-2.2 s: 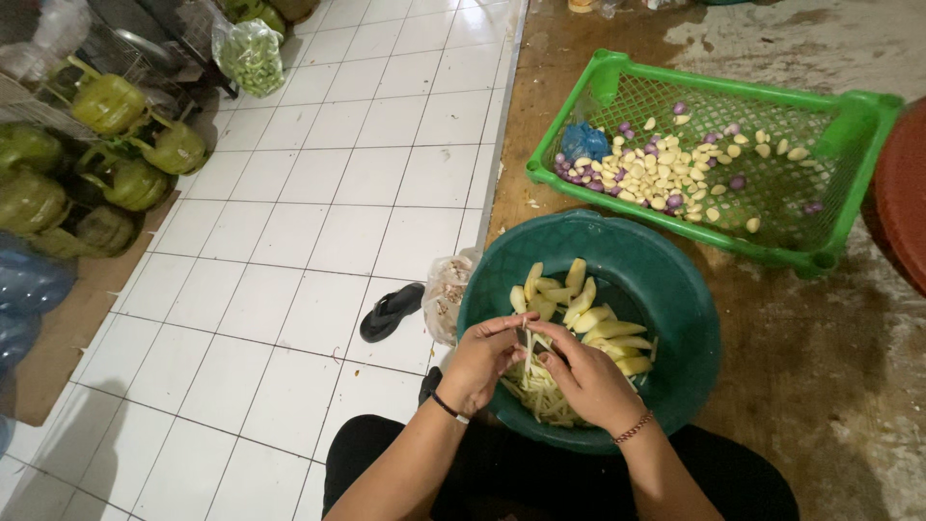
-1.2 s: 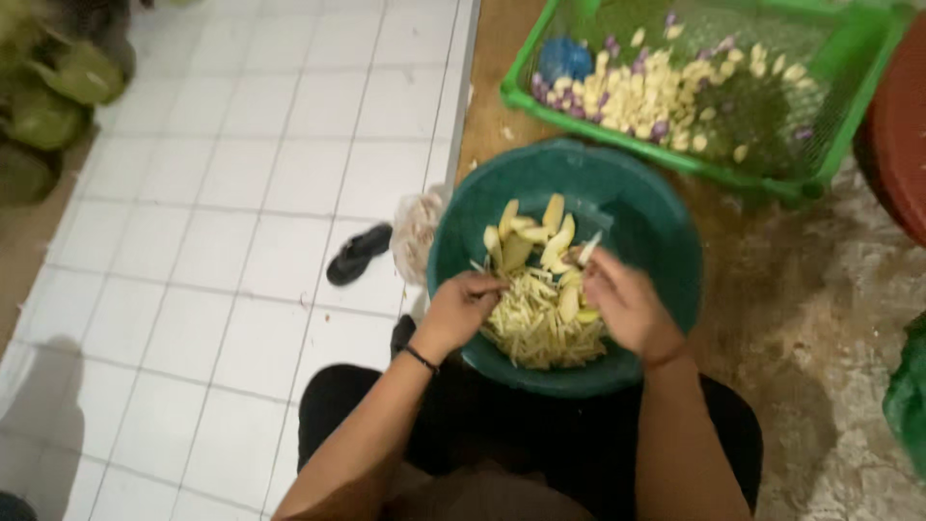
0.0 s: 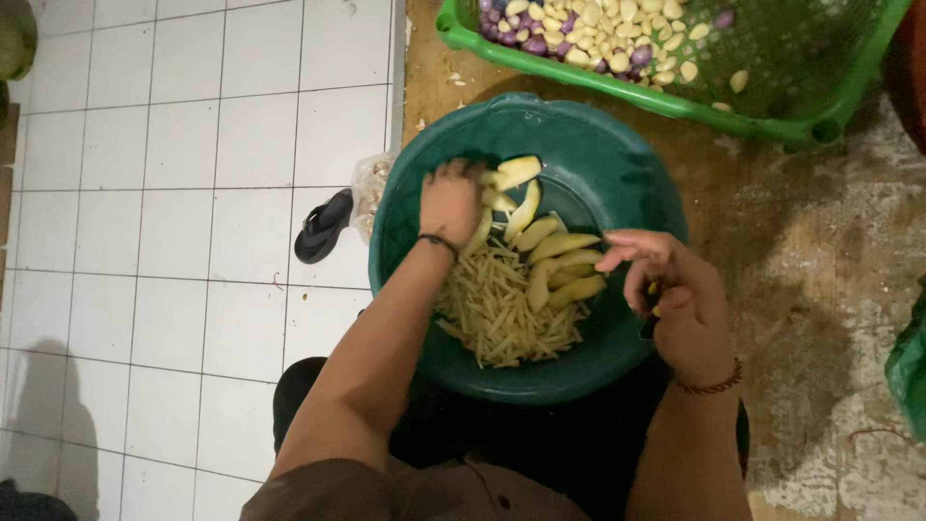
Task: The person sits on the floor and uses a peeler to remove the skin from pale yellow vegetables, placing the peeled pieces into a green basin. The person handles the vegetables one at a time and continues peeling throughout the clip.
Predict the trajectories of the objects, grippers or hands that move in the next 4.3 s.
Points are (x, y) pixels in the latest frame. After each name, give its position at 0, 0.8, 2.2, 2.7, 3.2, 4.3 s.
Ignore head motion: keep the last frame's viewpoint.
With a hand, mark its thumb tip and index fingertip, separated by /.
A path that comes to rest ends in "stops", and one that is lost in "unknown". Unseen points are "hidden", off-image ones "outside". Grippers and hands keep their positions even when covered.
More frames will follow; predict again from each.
small knife with yellow and black handle: (651, 297) (649, 282) (559, 274) (513, 278) stops
pale yellow vegetable wedge: hidden hidden (520, 299) (486, 278) (491, 280) (500, 280)
left hand: (479, 185)/(486, 165) (543, 231)/(563, 214) (510, 289)/(518, 278) (477, 264)/(486, 227) (480, 265)/(487, 231) (491, 264)/(500, 230)
right hand: (677, 285)/(614, 232) (664, 280)/(601, 232) (539, 281)/(524, 265) (525, 298)/(510, 234) stops

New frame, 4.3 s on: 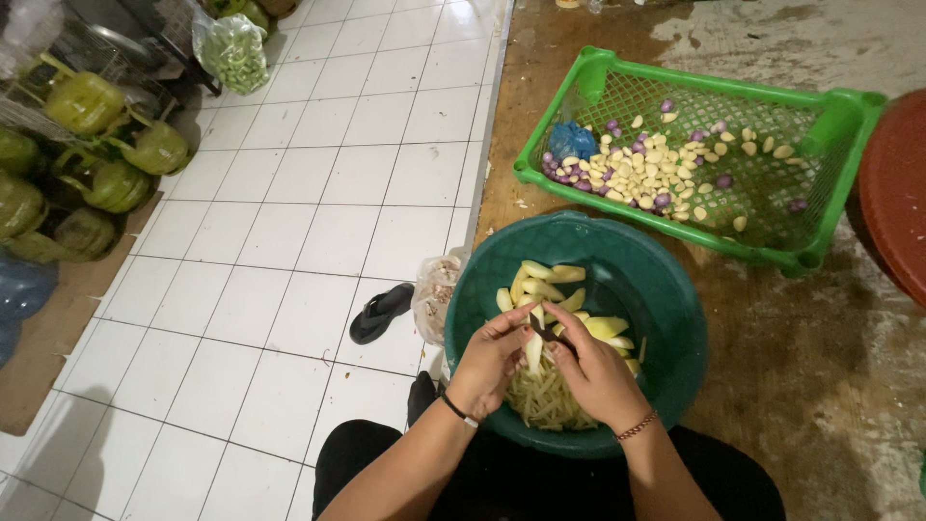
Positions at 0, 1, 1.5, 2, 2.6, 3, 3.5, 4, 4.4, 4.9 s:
pale yellow vegetable wedge: (534, 342) (528, 331) (544, 352) (522, 324) (540, 346) (529, 334) (519, 323) (538, 341) (544, 353) (516, 323)
left hand: (529, 328)/(536, 308) (522, 319)/(530, 298) (538, 337)/(545, 321) (518, 313)/(522, 290) (536, 330)/(546, 309) (524, 322)/(532, 300) (515, 311)/(519, 291) (529, 330)/(540, 307) (537, 341)/(550, 324) (510, 313)/(516, 289)

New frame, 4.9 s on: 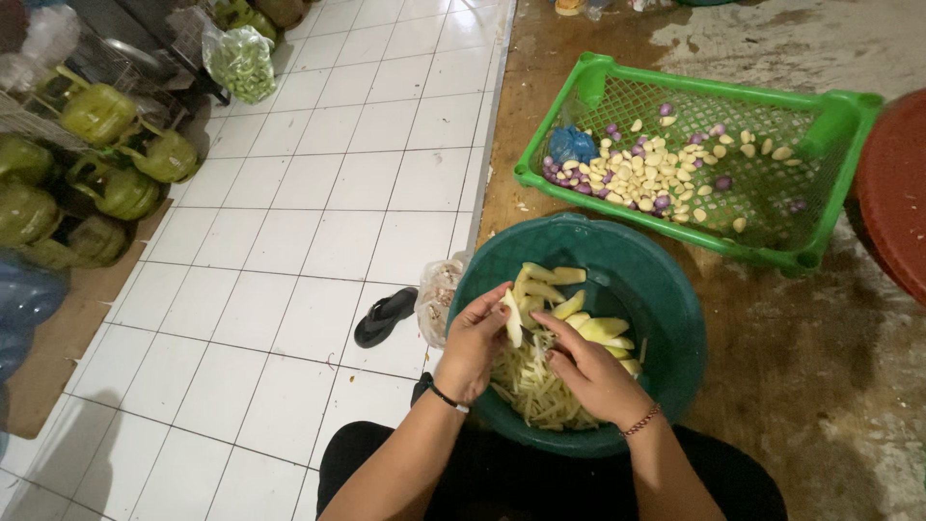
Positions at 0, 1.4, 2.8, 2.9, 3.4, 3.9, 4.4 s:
pale yellow vegetable wedge: (512, 320) (514, 321) (540, 350) (544, 355) (511, 317) (523, 322) (532, 333)
left hand: (506, 310)/(512, 287) (508, 312)/(514, 290) (535, 335)/(548, 321) (543, 345)/(557, 327) (498, 304)/(503, 288) (517, 314)/(525, 297) (524, 326)/(535, 308)

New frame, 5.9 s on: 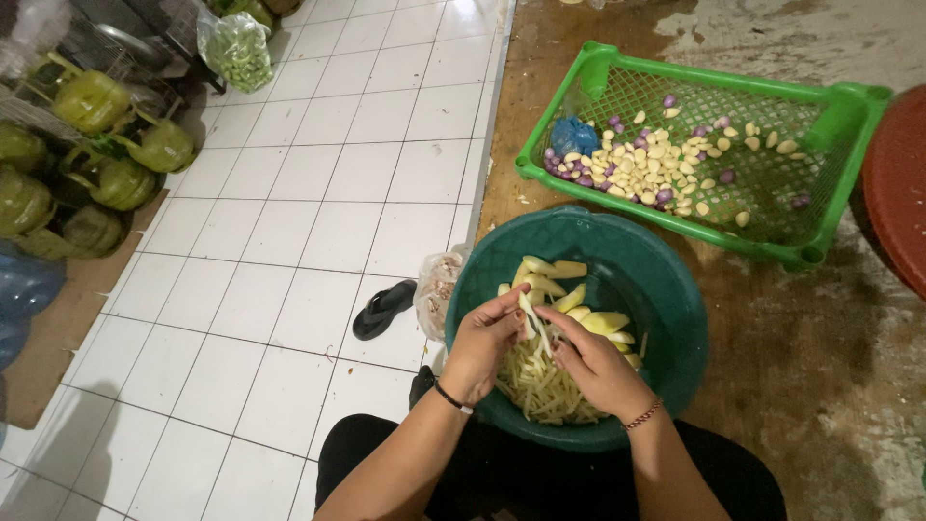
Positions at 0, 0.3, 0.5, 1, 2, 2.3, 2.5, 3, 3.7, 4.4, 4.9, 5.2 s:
small knife with yellow and black handle: (541, 333) (542, 323) (541, 319) (543, 338) (539, 326) (542, 335) (542, 341) (543, 340) (539, 335) (560, 337) (652, 359) (669, 346)
pale yellow vegetable wedge: (527, 314) (539, 336) (541, 344) (515, 312) (536, 336) (517, 312) (516, 311) (524, 316) (533, 326) (543, 341) hidden hidden
left hand: (522, 314)/(529, 289) (529, 329)/(540, 306) (538, 339)/(551, 314) (509, 307)/(512, 286) (530, 334)/(543, 320) (512, 311)/(518, 291) (505, 304)/(510, 288) (518, 315)/(526, 300) (527, 327)/(535, 310) (537, 352)/(545, 329) (533, 343)/(531, 331) (570, 351)/(566, 339)
right hand: (556, 348)/(538, 309) (559, 347)/(541, 306) (559, 344)/(545, 305) (550, 354)/(534, 313) (555, 349)/(538, 307) (554, 353)/(538, 313) (550, 358)/(531, 316) (552, 357)/(534, 323) (554, 354)/(541, 316) (578, 357)/(569, 330) (678, 334)/(625, 295) (705, 324)/(631, 296)

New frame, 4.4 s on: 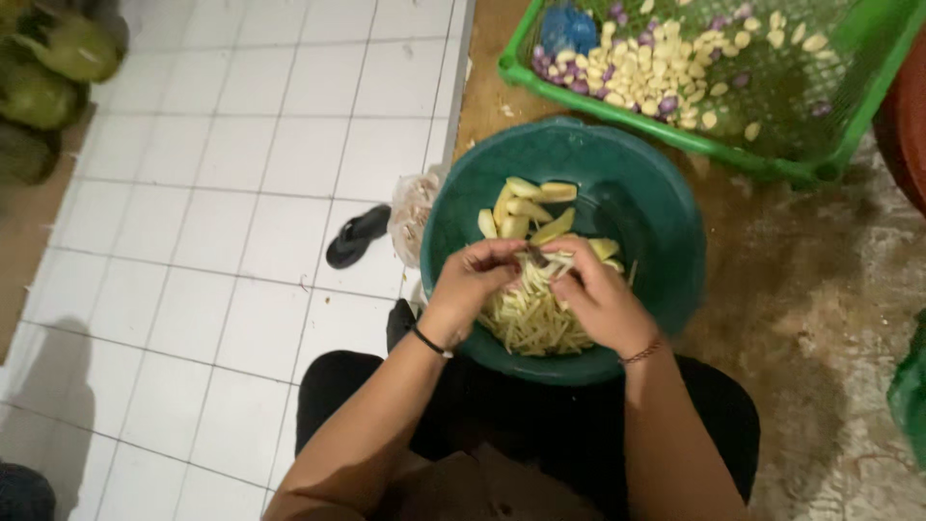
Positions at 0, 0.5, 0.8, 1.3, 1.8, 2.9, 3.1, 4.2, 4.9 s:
small knife with yellow and black handle: (538, 259) (634, 280) (652, 266) (650, 259) (646, 258) (627, 227) (638, 231) (625, 181) (610, 205)
pale yellow vegetable wedge: hidden (575, 281) (575, 281) (564, 268) (553, 256) (556, 223) (567, 207) (636, 120) (582, 147)
left hand: (515, 275)/(523, 251) (510, 265)/(509, 253) (549, 272)/(545, 260) (581, 274)/(577, 252) (569, 226)/(571, 218) (541, 190)/(553, 189) (548, 176)/(559, 170) (612, 88)/(627, 73) (559, 114)/(575, 99)
right hand: (557, 279)/(548, 252) (664, 254)/(609, 213) (693, 243)/(616, 214) (682, 224)/(629, 185) (644, 218)/(628, 182) (628, 200)/(596, 203) (641, 206)/(611, 188) (633, 207)/(631, 159) (621, 211)/(599, 184)

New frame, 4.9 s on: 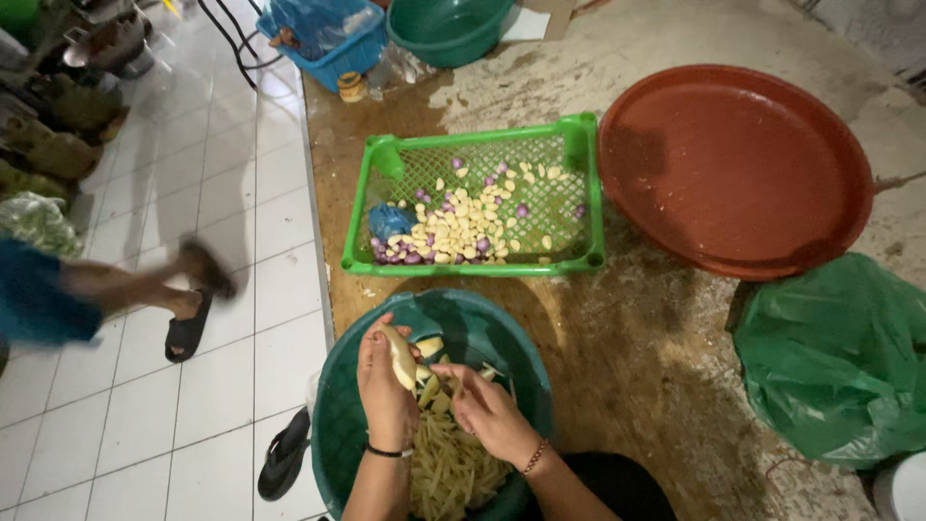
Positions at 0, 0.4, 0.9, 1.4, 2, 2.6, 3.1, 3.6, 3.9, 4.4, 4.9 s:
small knife with yellow and black handle: (446, 384) (441, 384) (432, 404) (425, 410) (429, 410) (434, 404) (432, 403) (440, 400) (434, 403) stops
pale yellow vegetable wedge: (399, 356) (399, 359) (395, 364) (398, 362) (410, 365) (412, 364) (407, 361) (419, 367) (412, 367) stops
left hand: (377, 336)/(389, 316) (375, 340)/(388, 322) (370, 345)/(380, 325) (371, 343)/(385, 324) (383, 349)/(404, 334) (389, 344)/(405, 331) (383, 346)/(398, 330) (396, 350)/(413, 338) (388, 350)/(404, 337) (380, 349)/(398, 336) (387, 349)/(408, 336)
right hand: (454, 387)/(433, 369) (462, 392)/(436, 378) (441, 418)/(423, 385) (436, 423)/(418, 388) (437, 420)/(429, 393) (440, 412)/(428, 387) (439, 415)/(425, 386) (442, 407)/(437, 388) (439, 414)/(426, 379) stops

